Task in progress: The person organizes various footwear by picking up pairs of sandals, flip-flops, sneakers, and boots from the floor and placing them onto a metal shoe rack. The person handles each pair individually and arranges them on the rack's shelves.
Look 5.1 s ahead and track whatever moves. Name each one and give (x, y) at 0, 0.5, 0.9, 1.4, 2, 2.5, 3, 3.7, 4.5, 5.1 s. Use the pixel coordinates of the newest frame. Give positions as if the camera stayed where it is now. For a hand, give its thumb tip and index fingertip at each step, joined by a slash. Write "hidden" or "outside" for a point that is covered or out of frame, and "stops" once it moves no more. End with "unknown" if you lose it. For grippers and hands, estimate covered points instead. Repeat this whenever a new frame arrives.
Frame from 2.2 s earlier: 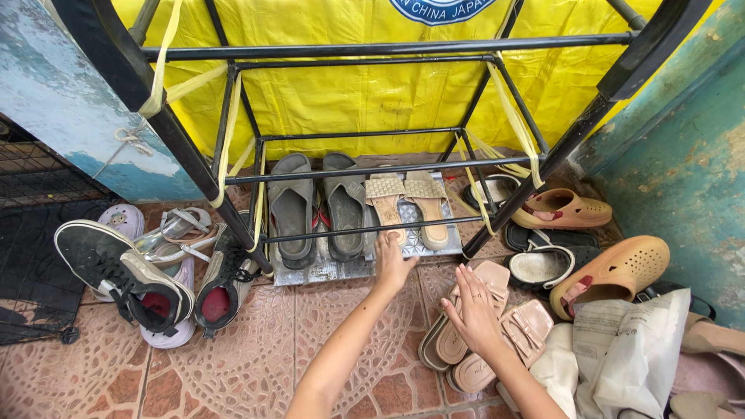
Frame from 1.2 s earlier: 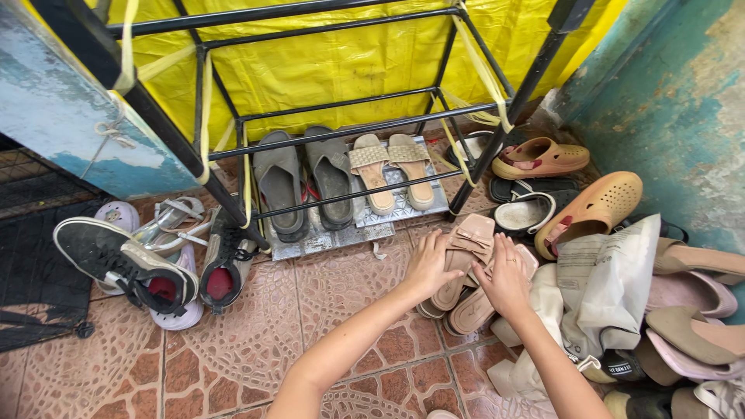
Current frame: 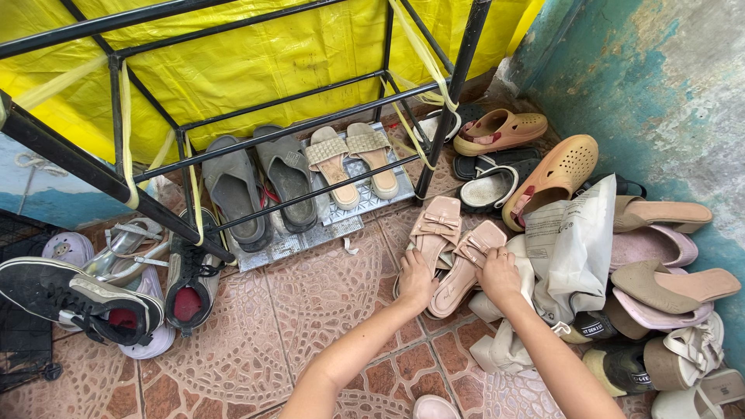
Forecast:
pink bow sandal: (433, 239) (432, 239) (429, 239) (423, 241) (358, 247) (291, 268) stops
pink bow sandal: (466, 267) (469, 263) (470, 263) (469, 265) (416, 235) (349, 244) (359, 231) (364, 167) stops
left hand: (436, 282)/(413, 249) (436, 280)/(412, 259) (433, 285)/(405, 263) (422, 290)/(397, 270) (367, 300)/(338, 283) (317, 314)/(285, 308) (321, 316)/(283, 307) (321, 312)/(285, 302) (316, 314)/(282, 304) (317, 318)/(282, 305)
right hand: (477, 272)/(493, 252) (434, 282)/(488, 274) (433, 282)/(481, 284) (439, 299)/(483, 287) (410, 284)/(439, 251) (362, 293)/(379, 254) (371, 277)/(387, 241) (375, 210)/(388, 185) (369, 188)/(381, 172) (371, 197)/(382, 169)

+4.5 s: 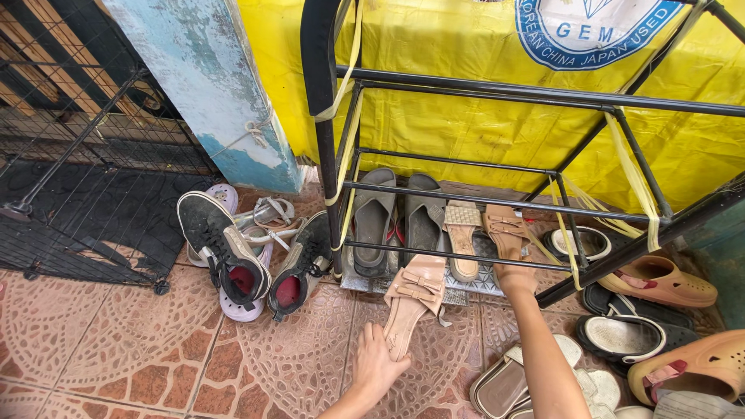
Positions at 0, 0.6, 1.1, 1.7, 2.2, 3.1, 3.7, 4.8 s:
pink bow sandal: (411, 303) (415, 306) (438, 332) (457, 295) (471, 247) (463, 227) (469, 229) (469, 229)
white H-strap sandal: (512, 377) (512, 377) (512, 377) (512, 377) (512, 377) (512, 377) (512, 377) (543, 369)
white H-strap sandal: (588, 393) (588, 393) (588, 393) (588, 393) (588, 393) (588, 393) (588, 393) (573, 404)
left hand: (407, 360)/(379, 333) (409, 366)/(380, 334) (425, 394)/(399, 361) (448, 348)/(421, 317) (473, 294)/(443, 270) (484, 254)/(449, 234) (520, 337)/(493, 291) (515, 401)/(506, 358)
right hand: (494, 262)/(511, 251) (495, 272)/(519, 251) (494, 339)/(516, 309) (517, 365)/(539, 337) (520, 367)/(544, 339) (525, 365)/(549, 338) (535, 377)/(572, 358) (512, 411)/(576, 416)

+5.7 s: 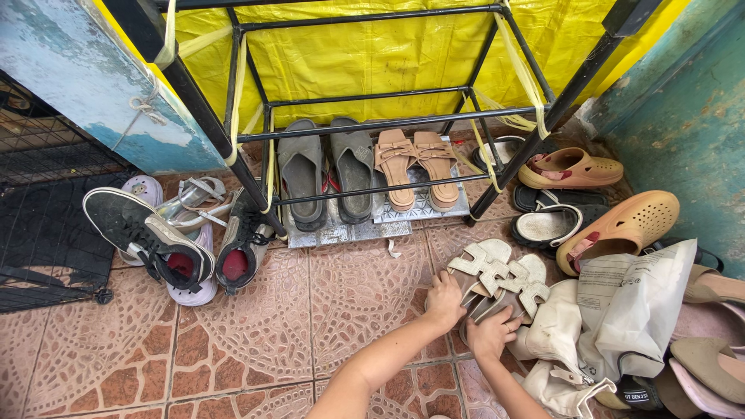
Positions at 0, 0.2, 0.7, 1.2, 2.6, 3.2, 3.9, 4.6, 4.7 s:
white H-strap sandal: (471, 274) (473, 273) (439, 253) (359, 246) (342, 247) (345, 239) (342, 243) (354, 242) (358, 243)
white H-strap sandal: (512, 292) (511, 294) (489, 269) (425, 244) (428, 219) (440, 169) (435, 154) (434, 168) (436, 165)
left hand: (464, 313)/(446, 279) (465, 314)/(445, 278) (436, 299)/(410, 267) (371, 293)/(340, 271) (353, 294)/(320, 274) (356, 285)/(324, 263) (352, 290)/(321, 268) (364, 292)/(333, 269) (366, 294)/(335, 269)
right hand: (466, 319)/(515, 306) (472, 320)/(522, 311) (457, 318)/(498, 296) (410, 303)/(441, 269) (415, 278)/(443, 245) (428, 224)/(453, 192) (424, 195)/(449, 165) (428, 216)/(452, 180) (428, 230)/(451, 194)

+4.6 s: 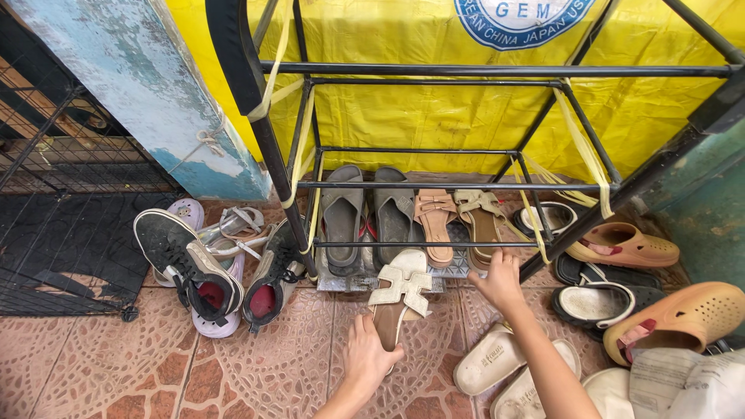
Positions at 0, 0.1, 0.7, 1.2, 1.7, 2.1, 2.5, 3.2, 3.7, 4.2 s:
white H-strap sandal: (397, 296) (402, 297) (403, 308) (416, 287) (436, 240) (440, 214) (435, 214) (440, 220) stops
cream buckle sandal: (491, 358) (491, 358) (491, 358) (491, 358) (491, 358) (491, 358) (491, 358) (491, 358) (491, 358) (529, 353)
cream buckle sandal: (530, 390) (530, 390) (530, 390) (530, 390) (530, 390) (530, 390) (530, 390) (530, 390) (530, 390) (582, 403)
left hand: (399, 349)/(369, 319) (401, 352)/(371, 319) (403, 367)/(370, 330) (416, 337)/(386, 309) (440, 285)/(411, 265) (455, 247)/(422, 234) (453, 235)/(425, 230) (468, 315)/(428, 266) (500, 350)/(475, 291) (508, 389)/(492, 329)
right hand: (470, 274)/(498, 240) (470, 290)/(497, 256) (462, 349)/(490, 307) (472, 348)/(502, 308) (500, 354)/(531, 318) (509, 355)/(541, 322) (516, 355)/(549, 323) (503, 344)/(535, 310) (529, 346)/(570, 320) (537, 377)/(588, 371)

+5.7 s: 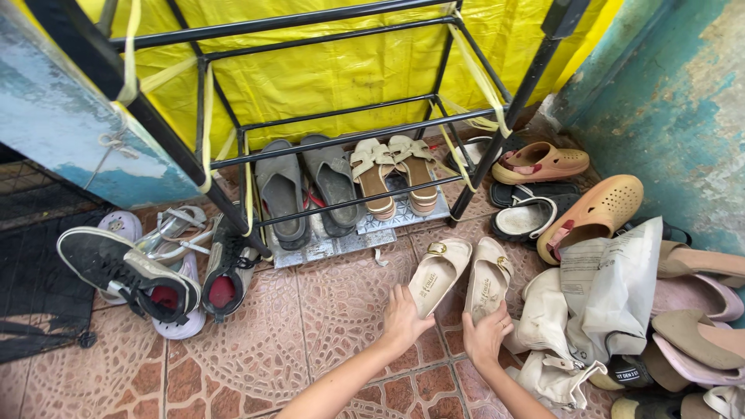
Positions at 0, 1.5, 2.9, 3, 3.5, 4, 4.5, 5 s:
cream buckle sandal: (435, 277) (321, 284) (320, 283) (320, 284) (321, 283) (316, 281) (315, 287) (324, 284)
cream buckle sandal: (487, 283) (403, 242) (408, 164) (408, 163) (409, 162) (408, 166) stops
left hand: (431, 319)/(406, 293) (337, 326)/(300, 308) (332, 328)/(299, 306) (331, 327)/(298, 306) (332, 326)/(298, 305) (329, 326)/(294, 305) (329, 331)/(292, 309) (338, 329)/(301, 310)
right hand: (464, 315)/(506, 303) (410, 285)/(437, 255) (409, 206)/(432, 189) (407, 203)/(430, 182) (404, 194)/(429, 167) (402, 211)/(431, 181) (395, 270)/(415, 230) (402, 280)/(422, 239)

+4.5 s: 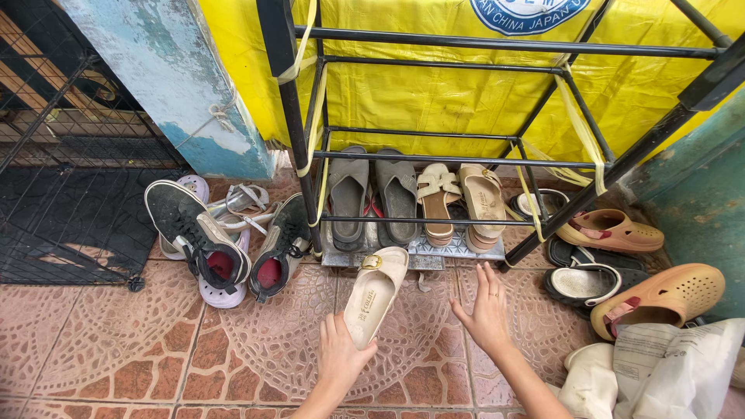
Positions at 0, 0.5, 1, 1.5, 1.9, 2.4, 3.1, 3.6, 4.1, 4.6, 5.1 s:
cream buckle sandal: (372, 297) (383, 296) (410, 272) (429, 244) (438, 215) (438, 199) stops
left hand: (374, 345)/(342, 312) (384, 345)/(351, 316) (412, 319)/(379, 293) (434, 282)/(401, 263) (447, 252)/(413, 238) (453, 229)/(416, 221) (461, 230)/(417, 218) (386, 267)/(366, 248) (269, 288)/(247, 279) (250, 296)/(226, 285) (248, 286)/(236, 273)
right hand: (451, 300)/(482, 266) (457, 312)/(488, 277) (477, 317)/(512, 285) (483, 317)/(515, 286) (482, 318)/(513, 287) (485, 321)/(514, 289) (484, 321)/(513, 289) (416, 312)/(435, 275) (339, 318)/(343, 279) (300, 314)/(303, 278) (269, 303)/(273, 283)

